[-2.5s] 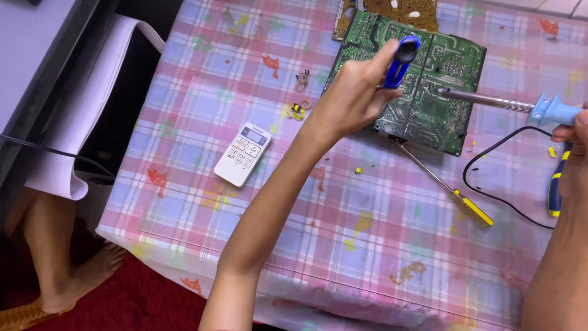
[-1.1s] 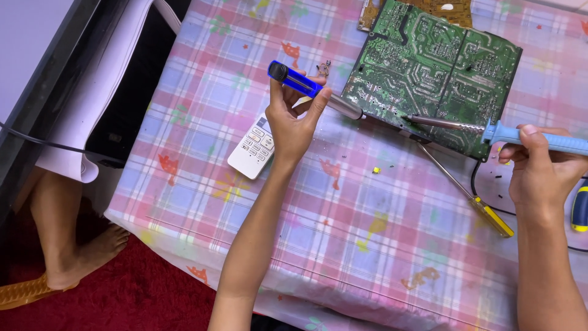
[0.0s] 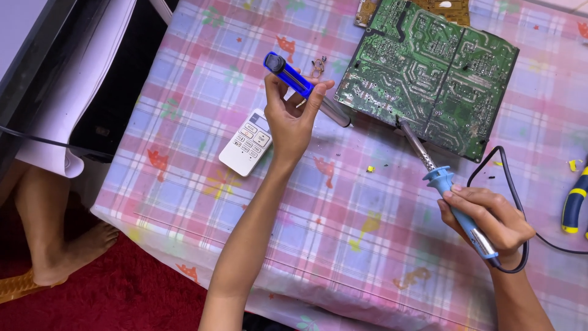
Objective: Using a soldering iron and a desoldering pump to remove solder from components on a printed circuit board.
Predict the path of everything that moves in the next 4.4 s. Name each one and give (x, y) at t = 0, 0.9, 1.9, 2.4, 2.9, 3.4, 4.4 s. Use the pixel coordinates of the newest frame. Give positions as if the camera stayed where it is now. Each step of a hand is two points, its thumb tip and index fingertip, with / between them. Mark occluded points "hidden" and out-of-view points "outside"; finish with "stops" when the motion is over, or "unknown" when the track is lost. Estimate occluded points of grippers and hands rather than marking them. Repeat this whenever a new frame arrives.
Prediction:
light blue soldering iron: (443, 182) (452, 176) (474, 156) (496, 94) (498, 94) (489, 80) (464, 87)
blue and silver desoldering pump: (307, 89) (304, 88) (291, 102) (313, 110) (300, 105) (308, 112) (329, 114)
left hand: (322, 87)/(299, 80) (318, 86)/(295, 76) (281, 99)/(303, 113) (316, 111)/(301, 104) (302, 111)/(283, 115) (328, 120)/(314, 104) (348, 118)/(342, 114)
right hand: (442, 198)/(452, 195) (455, 193)/(466, 190) (482, 167)/(495, 166) (525, 79)/(521, 76) (527, 78)/(525, 80) (509, 56)/(509, 57) (471, 85)/(477, 68)

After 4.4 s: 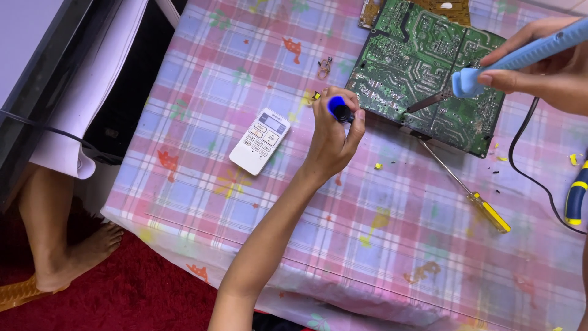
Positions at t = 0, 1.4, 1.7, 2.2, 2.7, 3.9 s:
light blue soldering iron: (471, 82) (482, 152) (458, 168) (458, 167) (494, 155) (507, 125)
blue and silver desoldering pump: (341, 109) (348, 103) (347, 103) (322, 91) (326, 92) (333, 98)
left hand: (360, 113)/(354, 110) (366, 109)/(347, 96) (364, 109)/(346, 95) (342, 93)/(325, 78) (346, 94)/(332, 82) (356, 100)/(340, 87)
right hand: (479, 79)/(483, 63) (500, 159)/(507, 159) (462, 183)/(475, 179) (461, 181)/(475, 177) (518, 159)/(520, 164) (536, 119)/(537, 113)

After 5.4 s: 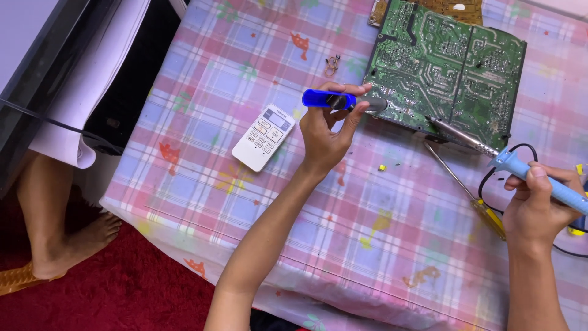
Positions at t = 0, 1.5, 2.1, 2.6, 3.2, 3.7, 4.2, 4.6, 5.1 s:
light blue soldering iron: (511, 163) (495, 170) (509, 169) (506, 169) (507, 168) (515, 132) (506, 86) (523, 100) (531, 112)
blue and silver desoldering pump: (344, 101) (357, 108) (355, 108) (356, 107) stops
left hand: (364, 106)/(348, 91) (376, 112)/(360, 101) (375, 110)/(358, 101) (377, 111)/(358, 102) (376, 111)/(357, 102) (376, 110)/(359, 101) (379, 115)/(363, 101) stops
right hand: (535, 170)/(538, 173) (515, 180)/(520, 180) (533, 178)/(536, 180) (530, 179)/(534, 179) (531, 176)/(539, 178) (543, 126)/(551, 128) (511, 73)/(525, 64) (543, 79)/(551, 86) (562, 94)/(562, 105)

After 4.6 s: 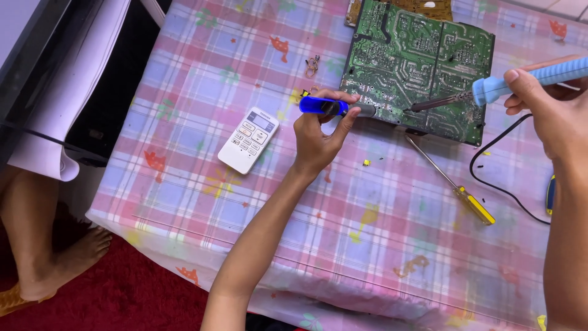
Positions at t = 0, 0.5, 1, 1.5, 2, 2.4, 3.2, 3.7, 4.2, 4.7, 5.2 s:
light blue soldering iron: (492, 89) (501, 100) (485, 110) (475, 110) (492, 110) (487, 110) (473, 68) (470, 66) (474, 74) stops
blue and silver desoldering pump: (337, 108) (337, 107) (337, 107) (319, 107) (319, 105) (321, 106) (320, 104) (325, 106) stops
left hand: (356, 111)/(340, 100) (355, 109)/(341, 97) (356, 109)/(345, 101) (336, 108)/(319, 99) (337, 104)/(321, 97) (341, 105)/(325, 98) (339, 102)/(324, 97) (343, 104)/(330, 98) stops
right hand: (508, 68)/(516, 74) (527, 82)/(529, 92) (498, 104)/(512, 99) (489, 105)/(499, 100) (520, 100)/(519, 101) (513, 96)/(513, 96) (483, 54)/(487, 48) (475, 51)/(484, 47) (484, 70)/(487, 54) (477, 49)/(489, 46) (475, 52)/(498, 55)

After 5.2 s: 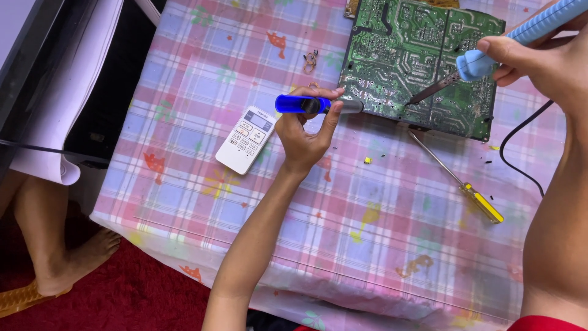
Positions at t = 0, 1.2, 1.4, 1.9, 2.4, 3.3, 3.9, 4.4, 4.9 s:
light blue soldering iron: (478, 63) (476, 70) (479, 67) (473, 71) (477, 67) (489, 85) (509, 93) (567, 63) (499, 98)
blue and silver desoldering pump: (320, 105) (321, 105) (321, 106) (321, 105) (321, 106) (363, 112) (375, 113) (441, 59) (299, 91)
left hand: (340, 103)/(328, 98) (341, 105)/(324, 96) (341, 105)/(324, 99) (341, 103)/(327, 97) (341, 106)/(324, 98) (373, 124)/(361, 107) (381, 126)/(379, 108) (437, 95)/(447, 58) (311, 95)/(290, 84)
right hand: (480, 41)/(506, 44) (479, 63)/(499, 46) (486, 50)/(498, 49) (480, 69)/(490, 49) (483, 59)/(499, 43) (502, 84)/(514, 67) (529, 88)/(540, 82) outside (520, 89)/(530, 86)

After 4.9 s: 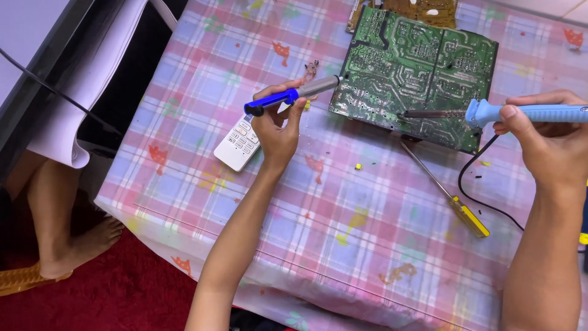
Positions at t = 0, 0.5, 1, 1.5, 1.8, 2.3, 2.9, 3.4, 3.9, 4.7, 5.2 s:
light blue soldering iron: (483, 113) (493, 111) (491, 111) (489, 113) (491, 112) (486, 110) (468, 100) (455, 83) (458, 76) (452, 73) (463, 76)
blue and silver desoldering pump: (291, 95) (293, 98) (297, 99) (296, 99) (295, 99) (295, 99) (302, 103) (303, 102) (315, 107) (327, 91) (371, 73)
left hand: (302, 99)/(283, 88) (305, 103)/(286, 90) (307, 104)/(290, 91) (307, 104)/(290, 91) (306, 103)/(289, 91) (306, 103)/(288, 91) (311, 107)/(293, 94) (314, 107)/(297, 92) (327, 116)/(311, 98) (327, 81)/(337, 97) (365, 40)/(378, 81)
right hand: (502, 105)/(513, 104) (519, 97)/(524, 98) (515, 99)/(523, 99) (513, 98)/(520, 99) (516, 100)/(522, 99) (509, 99)/(517, 100) (475, 97)/(485, 87) (462, 84)/(471, 70) (468, 76)/(471, 61) (463, 76)/(464, 60) (464, 83)/(469, 67)

